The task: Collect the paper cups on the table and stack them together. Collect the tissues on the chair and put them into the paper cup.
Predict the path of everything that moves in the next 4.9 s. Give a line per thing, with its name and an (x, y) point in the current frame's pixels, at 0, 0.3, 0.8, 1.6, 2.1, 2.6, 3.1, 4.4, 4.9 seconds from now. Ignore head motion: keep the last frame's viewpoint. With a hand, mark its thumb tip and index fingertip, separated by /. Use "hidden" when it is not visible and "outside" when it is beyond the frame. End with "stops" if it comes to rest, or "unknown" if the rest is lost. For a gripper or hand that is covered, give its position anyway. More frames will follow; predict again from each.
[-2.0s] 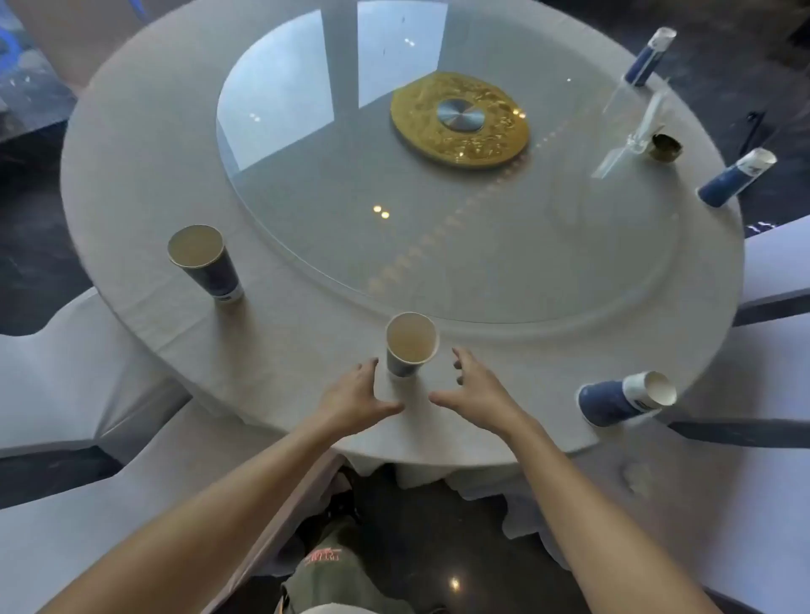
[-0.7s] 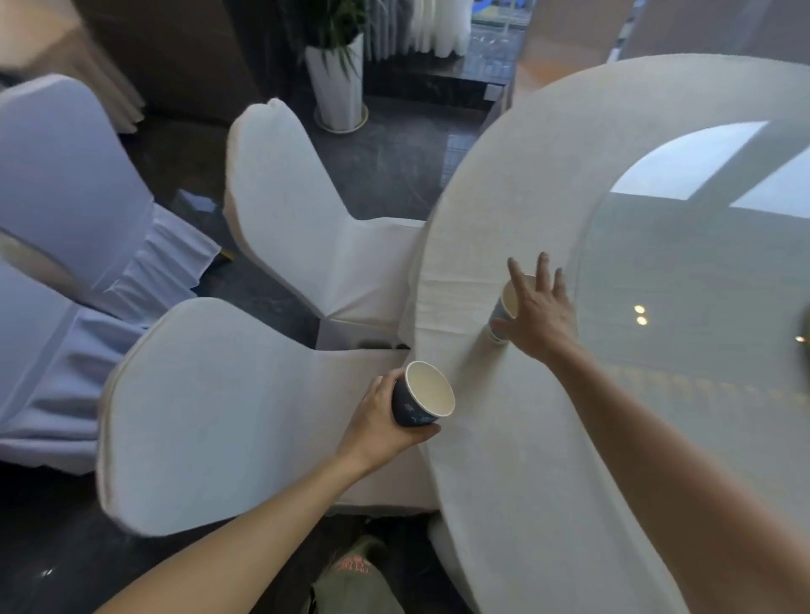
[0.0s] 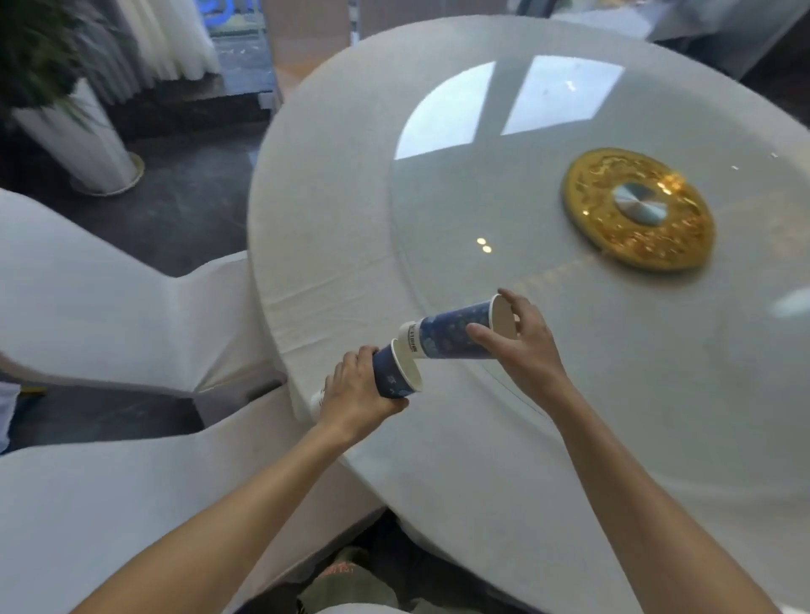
blue paper cup: (390, 371) (441, 385) (561, 473) (695, 611) outside outside outside outside outside
blue paper cup: (458, 332) (507, 381) (588, 480) (678, 583) (771, 576) outside outside outside outside
left hand: (411, 401)/(379, 354) (460, 426)/(445, 368) (572, 527)/(577, 456) outside/(685, 571) outside/(778, 576) outside outside outside outside
right hand: (470, 325)/(498, 290) (528, 384)/(551, 348) (591, 485)/(608, 447) outside/(807, 601) outside outside outside outside outside

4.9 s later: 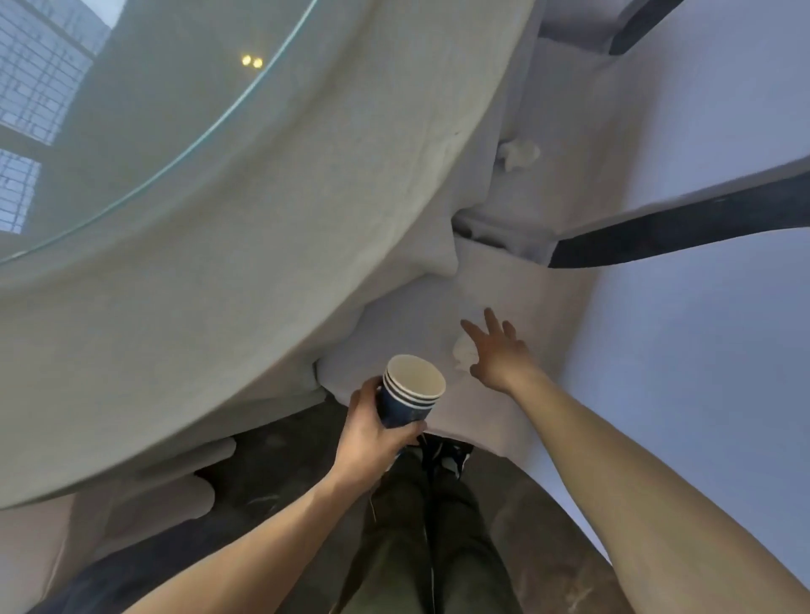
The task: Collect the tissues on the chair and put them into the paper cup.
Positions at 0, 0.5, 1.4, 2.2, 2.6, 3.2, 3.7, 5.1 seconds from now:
blue paper cup: (409, 394) (408, 352) (582, 358) outside outside outside (613, 38) (651, 23)
blue paper cup: (414, 380) (414, 339) (609, 328) outside outside outside (608, 16) (651, 2)
blue paper cup: (400, 408) (397, 362) (573, 400) outside outside (668, 8) (625, 58) (660, 34)
crumpled white tissue: (518, 154) (518, 154) (518, 154) (518, 154) (518, 154) (518, 154) (518, 154) outside
left hand: (425, 422)/(391, 377) (419, 377)/(395, 336) (638, 446)/(574, 324) outside outside outside (668, 36)/(577, 55) (714, 14)/(617, 43)
right hand: (476, 366)/(464, 319) (477, 361)/(477, 347) (725, 375)/(669, 345) outside outside outside (649, 26)/(581, 23) outside

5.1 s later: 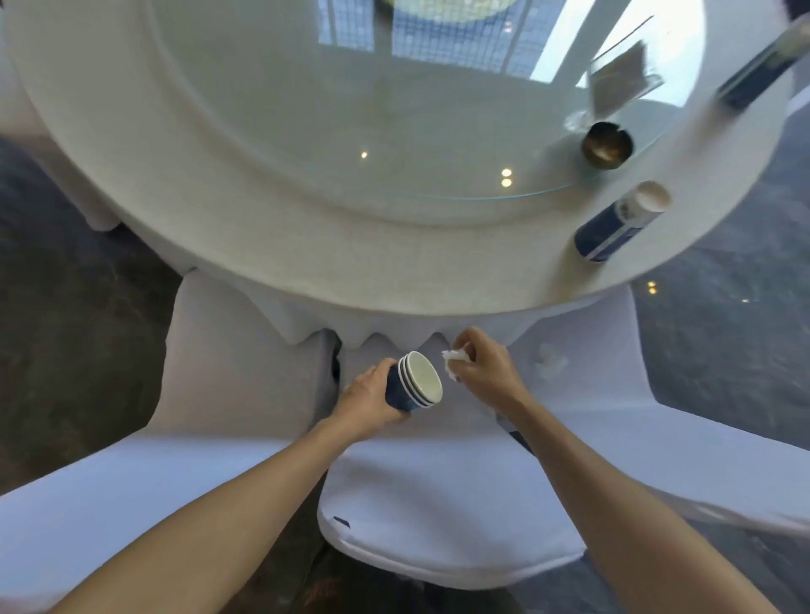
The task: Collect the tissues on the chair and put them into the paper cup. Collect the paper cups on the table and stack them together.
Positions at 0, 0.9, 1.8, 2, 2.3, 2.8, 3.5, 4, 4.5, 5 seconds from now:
blue paper cup: (409, 384) (637, 451) (579, 379) (566, 375) (540, 373) (549, 366) (603, 320) (614, 305) (600, 293) (622, 259)
blue paper cup: (421, 379) (654, 446) (590, 374) (575, 368) (549, 368) (557, 360) (610, 310) (624, 296) (608, 280) (630, 246)
blue paper cup: (397, 389) (625, 457) (569, 385) (555, 381) (532, 379) (542, 374) (599, 333) (605, 316) (591, 305) (610, 272)
blue paper cup: (620, 223) (620, 223) (620, 223) (620, 223) (620, 223) (620, 223) (620, 223) (620, 223) (620, 223) (658, 264)
crumpled white tissue: (456, 361) (652, 445) (588, 377) (572, 373) (566, 369) (554, 363) hidden hidden hidden hidden
crumpled white tissue: (548, 361) (548, 361) (548, 361) (548, 361) (548, 361) (579, 379) (639, 305) hidden hidden hidden
left hand: (413, 417)/(400, 370) (655, 500)/(630, 429) (606, 411)/(564, 366) (586, 403)/(549, 362) (551, 398)/(525, 362) (563, 394)/(530, 358) (626, 344)/(590, 304) (635, 330)/(596, 282) (627, 317)/(577, 276) (645, 289)/(604, 248)
right hand: (450, 356)/(458, 358) (673, 459)/(653, 441) (640, 402)/(627, 362) (603, 391)/(587, 356) (561, 380)/(546, 347) (580, 380)/(580, 377) (650, 311)/(635, 300) (641, 293)/(640, 307) (651, 237)/(618, 187) (695, 294)/(698, 268)

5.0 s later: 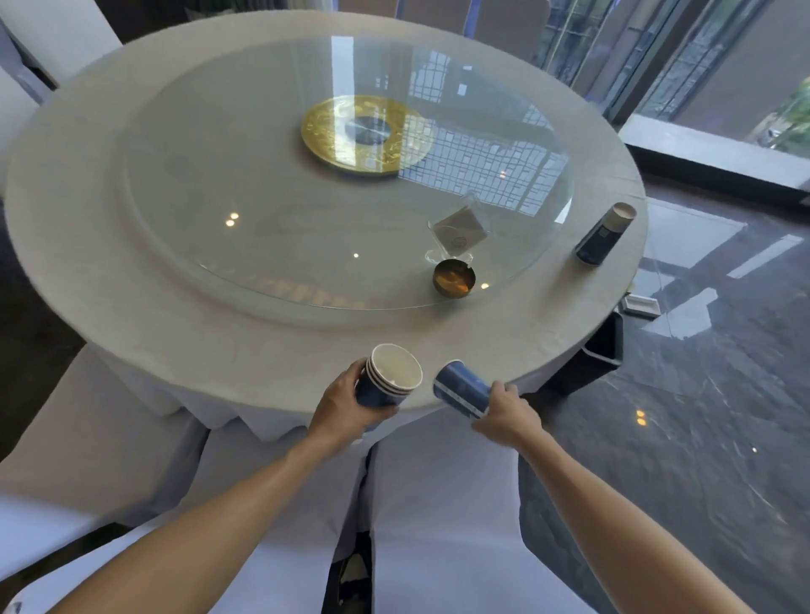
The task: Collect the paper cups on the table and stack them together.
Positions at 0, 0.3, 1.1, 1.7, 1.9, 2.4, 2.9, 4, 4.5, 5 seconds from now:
blue paper cup: (386, 379) (427, 366) outside outside outside outside outside (616, 229) (636, 188) (740, 168)
blue paper cup: (395, 368) (433, 348) outside outside outside outside outside (611, 221) (633, 180) (738, 160)
blue paper cup: (373, 389) (421, 389) outside outside outside outside outside (618, 235) (638, 194) (742, 173)
blue paper cup: (464, 390) (489, 428) outside outside outside outside outside (645, 250) (668, 208) (771, 175)
blue paper cup: (605, 234) (605, 234) (605, 234) (605, 234) (605, 234) (605, 234) (605, 234) (605, 234) (646, 247) (722, 229)
left hand: (397, 410)/(376, 367) (447, 393)/(421, 353) outside/(794, 523) outside outside outside outside (640, 238)/(601, 234) (660, 194)/(621, 190) (760, 182)/(727, 166)
right hand: (477, 424)/(490, 399) (498, 475)/(509, 444) outside/(784, 611) outside outside outside outside (640, 219)/(615, 208) (682, 254)/(671, 242) (756, 236)/(735, 221)

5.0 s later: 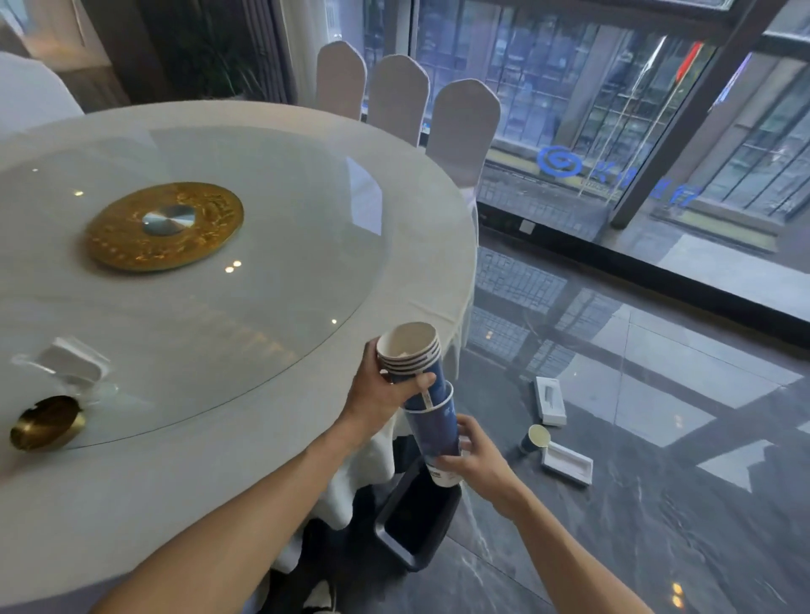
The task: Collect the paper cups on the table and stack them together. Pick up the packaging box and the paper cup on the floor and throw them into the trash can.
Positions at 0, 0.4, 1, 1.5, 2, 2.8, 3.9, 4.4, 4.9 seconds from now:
blue paper cup: (410, 354) (465, 393) (464, 410) (437, 484) (413, 519) hidden hidden hidden hidden
blue paper cup: (408, 342) (462, 381) (465, 404) (437, 483) (413, 519) hidden hidden hidden hidden
blue paper cup: (413, 363) (468, 401) (462, 418) (437, 485) (413, 519) hidden hidden hidden hidden
blue paper cup: (421, 381) (470, 409) (460, 425) (436, 486) (413, 519) hidden hidden hidden hidden
blue paper cup: (435, 432) (471, 440) (453, 447) (433, 496) (409, 529) hidden hidden hidden hidden
crumpled white tissue: hidden hidden (462, 412) (433, 487) (412, 524) hidden hidden hidden hidden
left hand: (431, 384)/(399, 347) (485, 420)/(449, 372) (480, 439)/(455, 394) (445, 509)/(429, 477) (410, 522)/(411, 524) (470, 486)/(462, 467) (636, 410)/(610, 385) (624, 369)/(596, 359) (570, 387)/(552, 383)
right hand: (434, 465)/(442, 427) (474, 467)/(478, 426) (493, 403)/(480, 403) (446, 500)/(445, 484) (421, 535)/(420, 528) (498, 512)/(501, 506) (669, 424)/(683, 404) (650, 382)/(661, 372) (575, 397)/(582, 391)

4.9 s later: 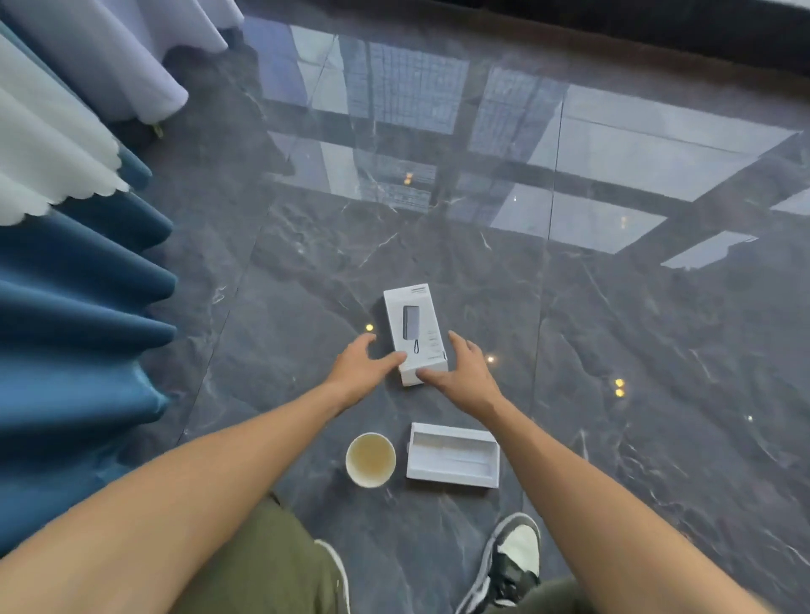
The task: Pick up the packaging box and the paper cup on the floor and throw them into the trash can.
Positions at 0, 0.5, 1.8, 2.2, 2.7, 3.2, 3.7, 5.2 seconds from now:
blue paper cup: (371, 460) (371, 460) (371, 460) (371, 460) (371, 460) (371, 446) (451, 435) hidden
white product packaging box: (415, 332) (411, 333) (393, 345) (374, 338) (377, 330) (374, 336) (330, 348) hidden
white inner box tray: (453, 456) (453, 456) (440, 346) (399, 351) (404, 348) (400, 355) (375, 361) hidden
left hand: (406, 351)/(377, 335) (400, 355)/(383, 351) (387, 357)/(382, 346) (394, 342)/(381, 337) (395, 338)/(384, 334) (392, 342)/(379, 336) (361, 356)/(345, 349) unknown
right hand: (423, 372)/(447, 337) (414, 364)/(425, 354) (455, 356)/(460, 370) (418, 355)/(409, 367) (389, 479)/(410, 425) (358, 468)/(378, 429) (432, 428)/(458, 427) unknown

